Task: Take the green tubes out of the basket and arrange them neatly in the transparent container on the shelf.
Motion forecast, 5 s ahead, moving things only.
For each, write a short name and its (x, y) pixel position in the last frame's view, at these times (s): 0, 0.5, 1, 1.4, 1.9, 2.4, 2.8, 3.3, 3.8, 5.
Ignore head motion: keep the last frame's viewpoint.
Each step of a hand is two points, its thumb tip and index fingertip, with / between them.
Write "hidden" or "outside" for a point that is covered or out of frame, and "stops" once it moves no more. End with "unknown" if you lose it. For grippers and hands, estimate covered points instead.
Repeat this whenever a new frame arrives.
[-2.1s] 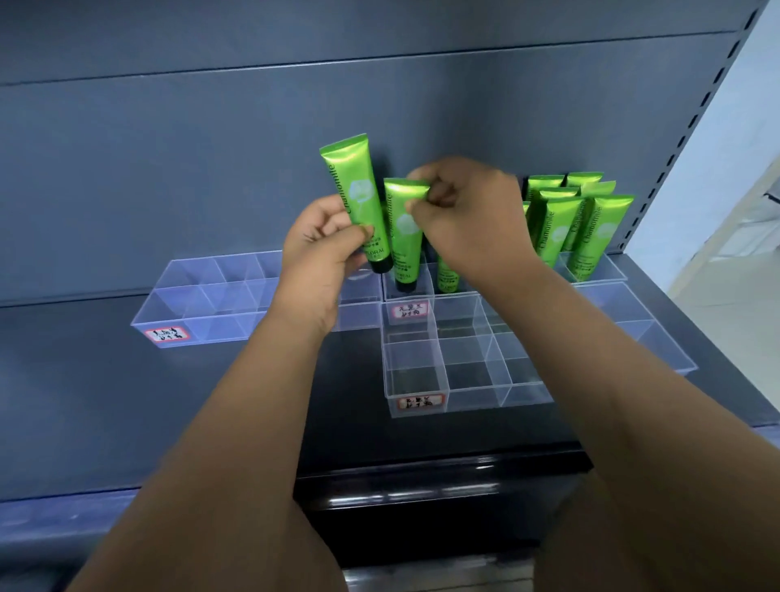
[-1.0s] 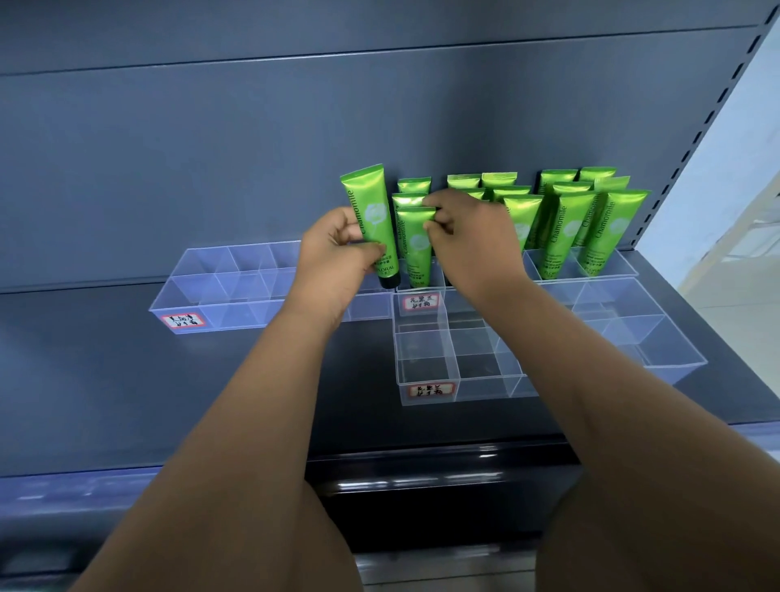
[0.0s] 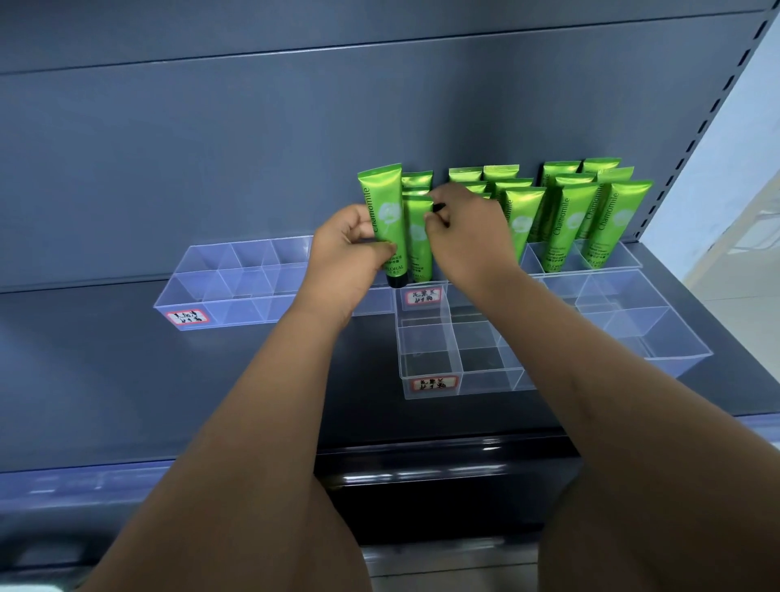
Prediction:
green tube with black cap: (388, 225) (387, 224) (413, 239) (412, 247) (416, 247) stops
green tube with black cap: (419, 238) (420, 239) (428, 236) (415, 209) (414, 208) (417, 208) stops
left hand: (387, 255)/(394, 225) (389, 253)/(394, 226) (407, 263)/(410, 243) (405, 267)/(395, 254) (409, 259)/(404, 250) (413, 258)/(399, 255) (413, 258)/(398, 257) (412, 258)/(407, 252) (422, 247)/(415, 224) (420, 247)/(405, 252)
right hand: (437, 210)/(433, 194) (435, 203)/(428, 190) (443, 204)/(426, 211) (443, 203)/(429, 210) (445, 200)/(428, 202) (444, 197)/(427, 200) (451, 194)/(439, 200) (454, 190)/(433, 182) (455, 195)/(432, 190) (461, 202)/(434, 200)

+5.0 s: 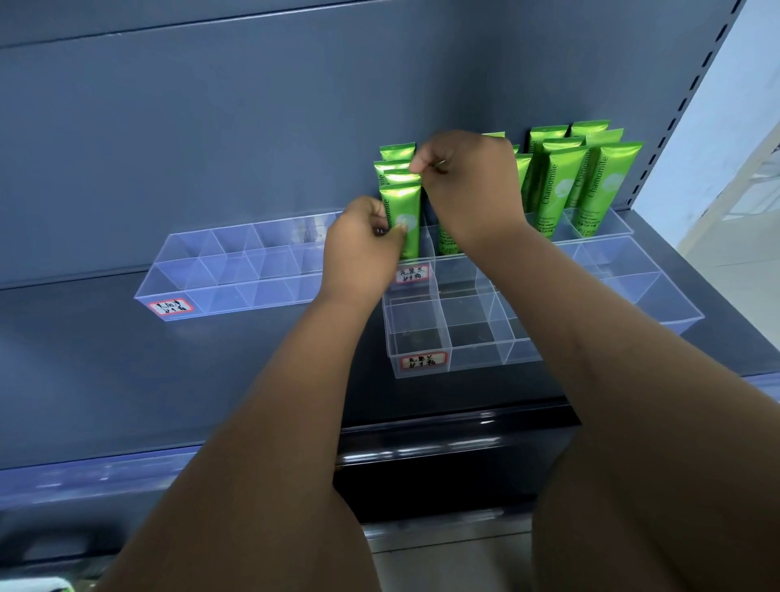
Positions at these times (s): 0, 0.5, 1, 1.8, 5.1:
green tube with black cap: (403, 221) (405, 222) (423, 230) stops
left hand: (404, 222)/(388, 227) (400, 232)/(394, 229) (374, 217)/(357, 210) outside outside
right hand: (443, 172)/(416, 171) (441, 169)/(416, 169) (397, 186)/(398, 163) outside outside

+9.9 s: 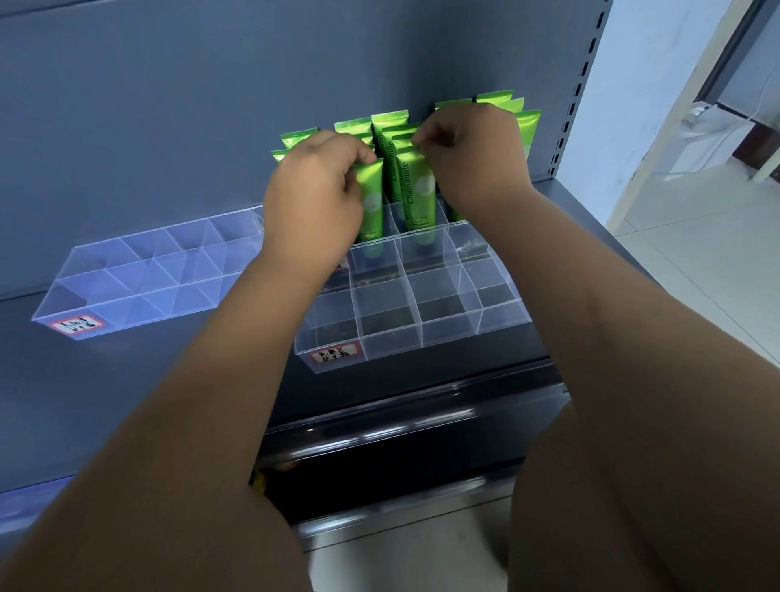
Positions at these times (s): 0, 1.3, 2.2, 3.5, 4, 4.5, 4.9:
left hand: (335, 173)/(366, 158) (323, 176)/(355, 156) (335, 167)/(354, 154) outside outside outside outside
right hand: (433, 137)/(417, 139) (442, 155)/(413, 145) (435, 160)/(408, 153) outside outside outside outside

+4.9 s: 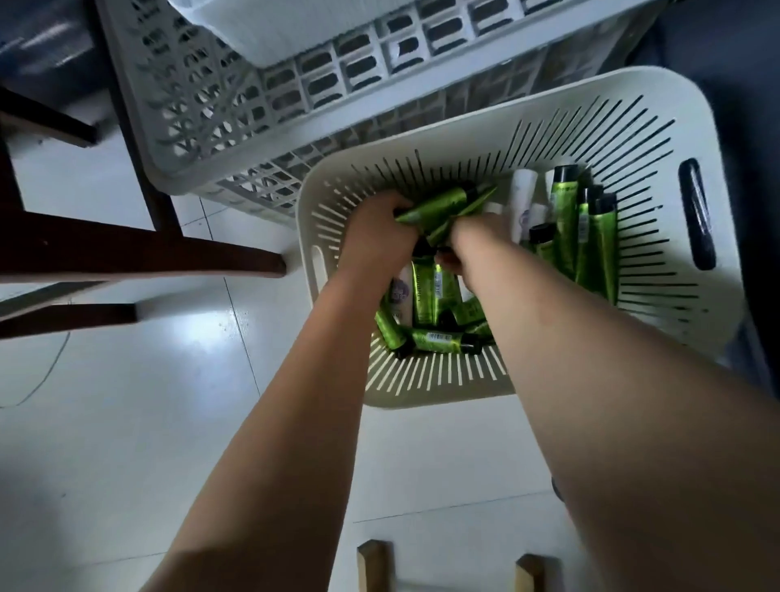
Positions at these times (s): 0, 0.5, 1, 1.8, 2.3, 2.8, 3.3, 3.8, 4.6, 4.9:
green tube with black cap: (434, 207) (432, 200) (431, 184) hidden hidden hidden hidden hidden hidden hidden
green tube with black cap: (462, 215) (474, 196) (499, 204) hidden hidden hidden hidden hidden hidden hidden
left hand: (410, 229)/(412, 211) (402, 220)/(405, 203) (438, 195)/(421, 189) unknown
right hand: (464, 232)/(453, 233) (453, 210)/(454, 212) (467, 210)/(472, 215) unknown

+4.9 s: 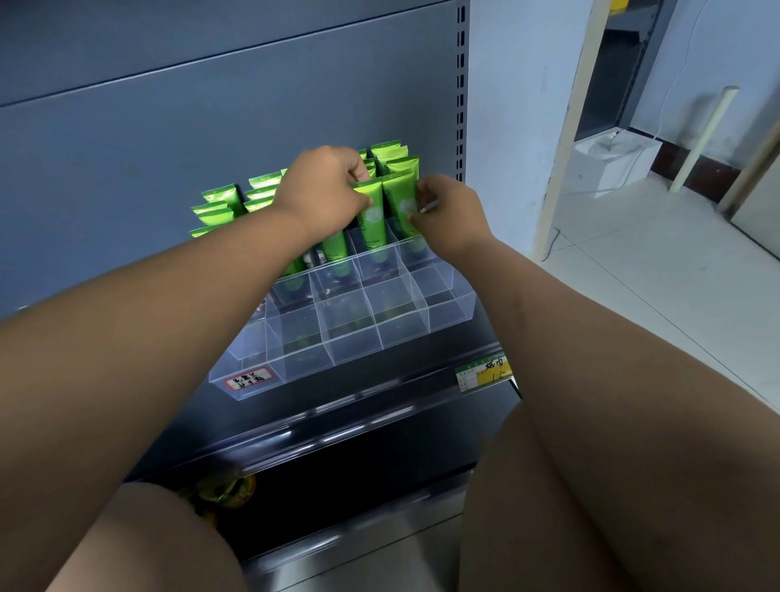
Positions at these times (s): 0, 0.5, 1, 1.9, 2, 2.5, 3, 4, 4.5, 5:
green tube with black cap: (403, 207) (408, 203) (414, 202) (411, 183) (411, 183) (411, 183) hidden hidden hidden hidden
left hand: (370, 199)/(363, 180) (366, 199)/(366, 182) (365, 196)/(363, 182) (350, 196)/(326, 177) (337, 216)/(302, 187) outside outside outside outside outside
right hand: (411, 212)/(416, 203) (420, 203)/(422, 201) (423, 201)/(425, 200) (404, 209)/(418, 191) (371, 203)/(393, 188) outside outside outside unknown

